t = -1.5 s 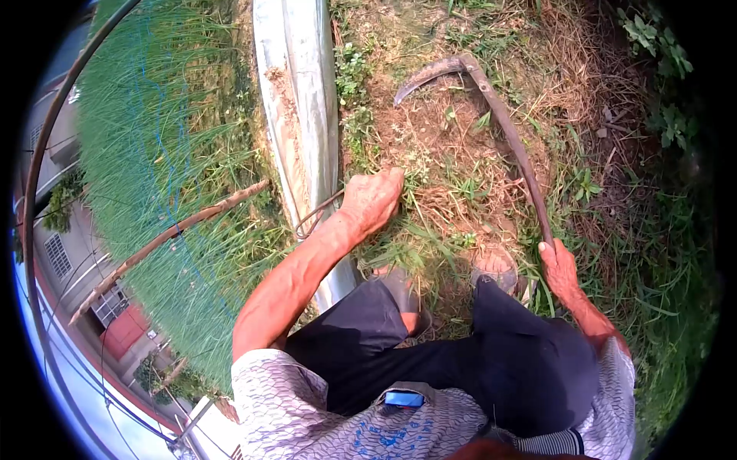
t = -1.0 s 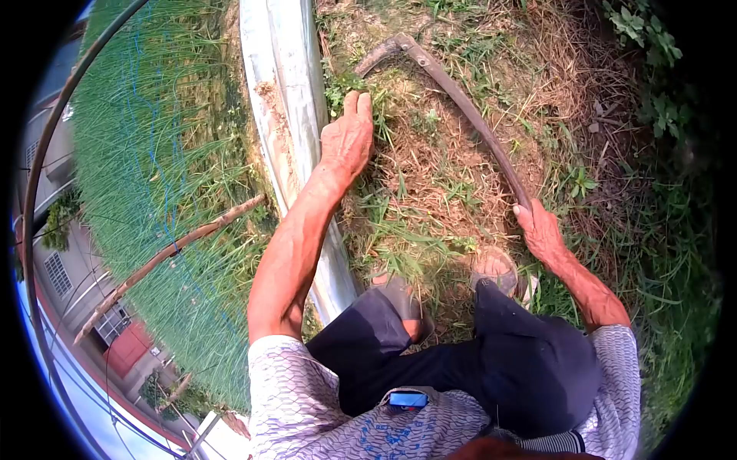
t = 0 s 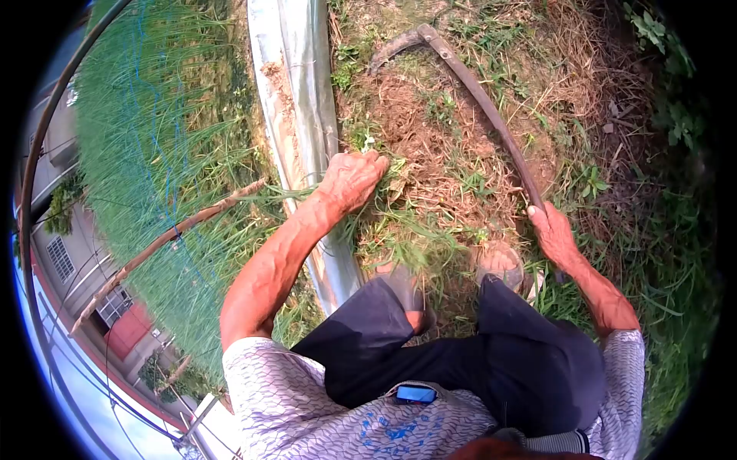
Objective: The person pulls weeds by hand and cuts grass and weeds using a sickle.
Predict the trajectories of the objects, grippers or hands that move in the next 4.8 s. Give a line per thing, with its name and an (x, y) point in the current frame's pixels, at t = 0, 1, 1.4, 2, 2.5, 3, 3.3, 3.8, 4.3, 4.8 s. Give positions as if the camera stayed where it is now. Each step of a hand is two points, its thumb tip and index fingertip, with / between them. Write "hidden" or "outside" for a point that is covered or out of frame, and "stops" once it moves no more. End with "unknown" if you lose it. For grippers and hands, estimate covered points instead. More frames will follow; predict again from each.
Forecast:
sickle with long wooden handle: (491, 110) (502, 139) (489, 160) (549, 99) (527, 113) (574, 105) (577, 87) (593, 106) (581, 133) (561, 102)
bunch of long grass and weeds: (374, 182) (406, 243) (378, 199) (449, 147) (420, 89) (476, 107) (488, 146) (515, 79) (504, 70) (477, 117)
left hand: (370, 173)/(374, 169) (405, 244)/(410, 235) (368, 188)/(365, 172) (435, 145)/(441, 119) (404, 74)/(410, 67) (482, 111)/(479, 76) (475, 152)/(479, 139) (494, 71)/(512, 29) (481, 53)/(484, 47) (455, 94)/(459, 91)
right hand: (530, 209)/(534, 211) (556, 246)/(565, 246) (549, 257)/(557, 253) (564, 207)/(567, 214) (556, 222)/(559, 227) (570, 209)/(570, 215) (571, 190)/(566, 203) (577, 203)/(573, 211) (574, 234)/(574, 239) (568, 200)/(570, 208)

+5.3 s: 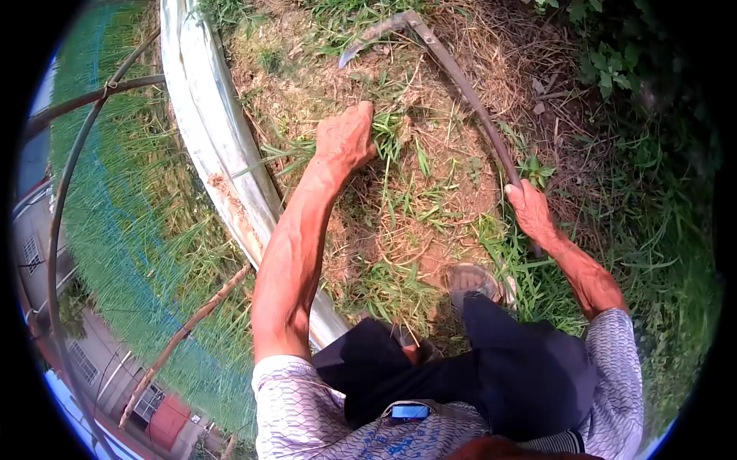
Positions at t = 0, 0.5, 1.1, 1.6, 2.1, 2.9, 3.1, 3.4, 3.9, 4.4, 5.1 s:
sickle with long wooden handle: (472, 97) (479, 108) (465, 149) (514, 156) (499, 154) (477, 148) (462, 154) (454, 146) (429, 155) (379, 58) (379, 55)
bunch of long grass and weeds: (386, 138) (386, 203) (347, 219) (416, 252) (325, 260) (372, 285) (321, 290) (408, 283) (398, 302) stops
left hand: (363, 131)/(361, 112) (360, 201)/(361, 192) (322, 211)/(319, 193) (402, 272)/(411, 248) (306, 236)/(289, 234) (362, 281)/(358, 260) (301, 260)/(288, 246) (406, 309)/(398, 279) (351, 342)/(344, 316) (404, 388)/(409, 367) (302, 172)/(304, 148)
right hand: (511, 190)/(518, 194) (510, 204)/(516, 207) (521, 234)/(529, 230) (543, 257)/(546, 256) (533, 244)/(537, 245) (527, 242)/(536, 241) (518, 244)/(526, 242) (516, 240)/(526, 239) (504, 248)/(514, 240) (423, 133)/(435, 143) (438, 157)/(455, 158)

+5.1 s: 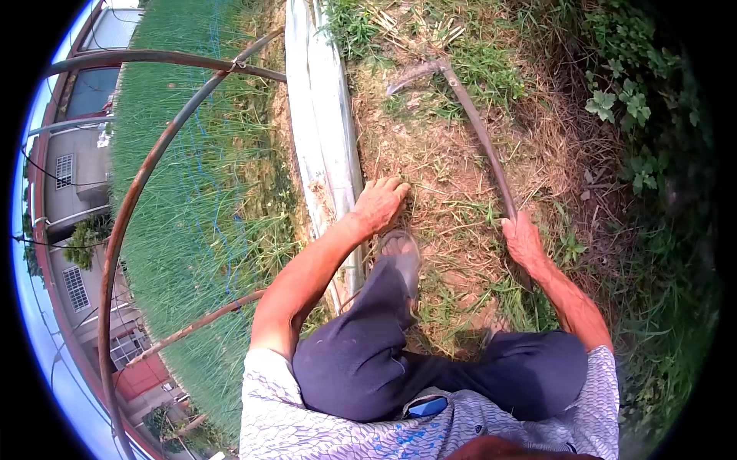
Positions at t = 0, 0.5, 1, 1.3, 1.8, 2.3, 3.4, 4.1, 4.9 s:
sickle with long wooden handle: (480, 131) (500, 157) (449, 104) (454, 134) (449, 133) (457, 132) (456, 132) (459, 127) (445, 119)
left hand: (402, 205)/(408, 187) (351, 204)/(351, 193) (290, 232)/(291, 231) (281, 231)/(280, 232) (284, 230)/(283, 230) (291, 227)/(289, 224) (286, 190)/(283, 188) (314, 287)/(312, 285) (306, 279)/(307, 279)
right hand: (506, 221)/(516, 224) (508, 272)/(519, 274) (488, 223)/(505, 222) (491, 239)/(502, 239) (483, 235)/(493, 234) (490, 234)/(496, 234) (490, 231)/(496, 230) (514, 219)/(521, 222) (519, 201)/(529, 204)

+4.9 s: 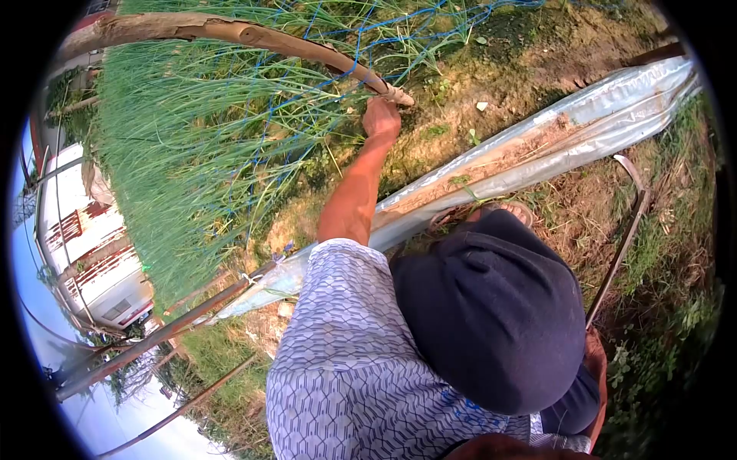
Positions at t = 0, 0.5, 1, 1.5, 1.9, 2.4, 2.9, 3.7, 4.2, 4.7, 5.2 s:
sickle with long wooden handle: (623, 251) (622, 249) (621, 246) (624, 243) (620, 245) (642, 268) (487, 171) (387, 115) (344, 88) (341, 77) (344, 79)
bunch of leafy green weeds: hidden hidden hidden hidden hidden hidden (351, 193) (335, 200) stops
left hand: (390, 103)/(389, 103) (401, 107)/(394, 102) (366, 148)/(365, 141) (348, 128)/(340, 129) (339, 126)/(339, 125) (363, 140)/(358, 136) (357, 197)/(349, 187) (342, 196)/(333, 192) stops
right hand: (575, 328)/(573, 334) (576, 324)/(575, 333) (573, 320)/(572, 329) (576, 319)/(575, 322) (573, 320)/(572, 324) (590, 333)/(589, 334) (577, 260)/(589, 250) (445, 187)/(460, 174) (396, 151)/(409, 147) (379, 132)/(391, 134) (383, 132)/(395, 133)

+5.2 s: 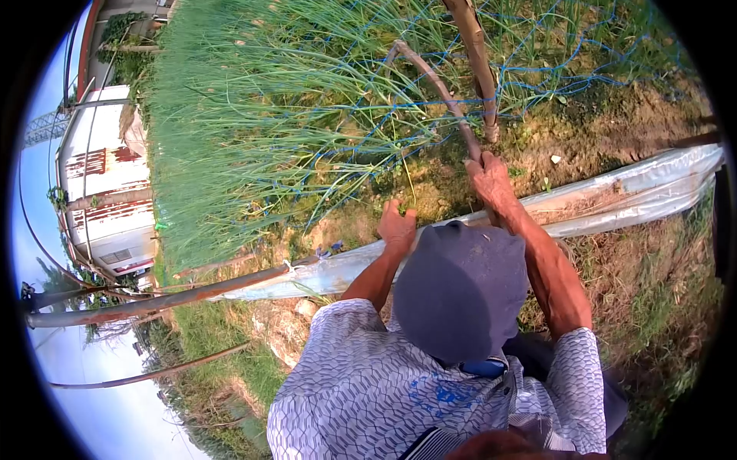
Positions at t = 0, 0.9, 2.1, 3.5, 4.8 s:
sickle with long wooden handle: (449, 101) (448, 98) (429, 100) (476, 130) (660, 313)
bunch of leafy green weeds: (403, 210) (403, 209) (402, 209) (403, 208) (585, 230)
left hand: (410, 210)/(401, 205) (409, 209)/(402, 204) (410, 206)/(402, 202) (409, 208)/(396, 201) (596, 237)/(591, 229)
right hand: (473, 160)/(481, 164) (473, 161)/(482, 162) (471, 160)/(476, 169) (532, 220)/(541, 213) (606, 370)/(598, 372)

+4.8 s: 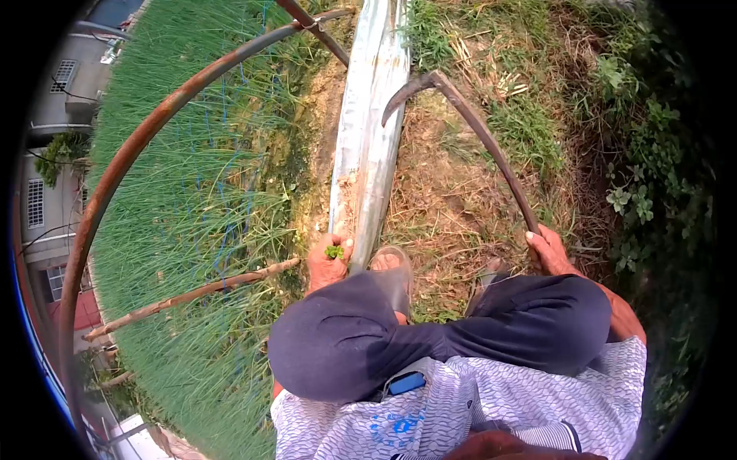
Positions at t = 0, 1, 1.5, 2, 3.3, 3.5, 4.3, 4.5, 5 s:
sickle with long wooden handle: (489, 143) (568, 219) (558, 185) (559, 190) (543, 214) (539, 228) (585, 206) (580, 191) (554, 81)
bunch of leafy green weeds: (334, 251) (505, 205) (523, 135) (531, 142) (530, 169) (537, 171) (545, 142) (523, 229) (476, 103)
left hand: (345, 240)/(340, 241) (498, 207)/(505, 199) (515, 129)/(511, 114) (518, 135)/(514, 131) (502, 165)/(505, 161) (513, 156)/(519, 153) (530, 148)/(532, 141) (486, 225)/(485, 221) (449, 86)/(452, 79)
right hand: (526, 237)/(530, 245) (550, 291)/(545, 300) (548, 238)/(542, 253) (551, 250)/(544, 260) (533, 272)/(526, 284) (527, 283)/(521, 295) (558, 257)/(550, 269) (558, 248)/(549, 258) (563, 135)/(563, 154)

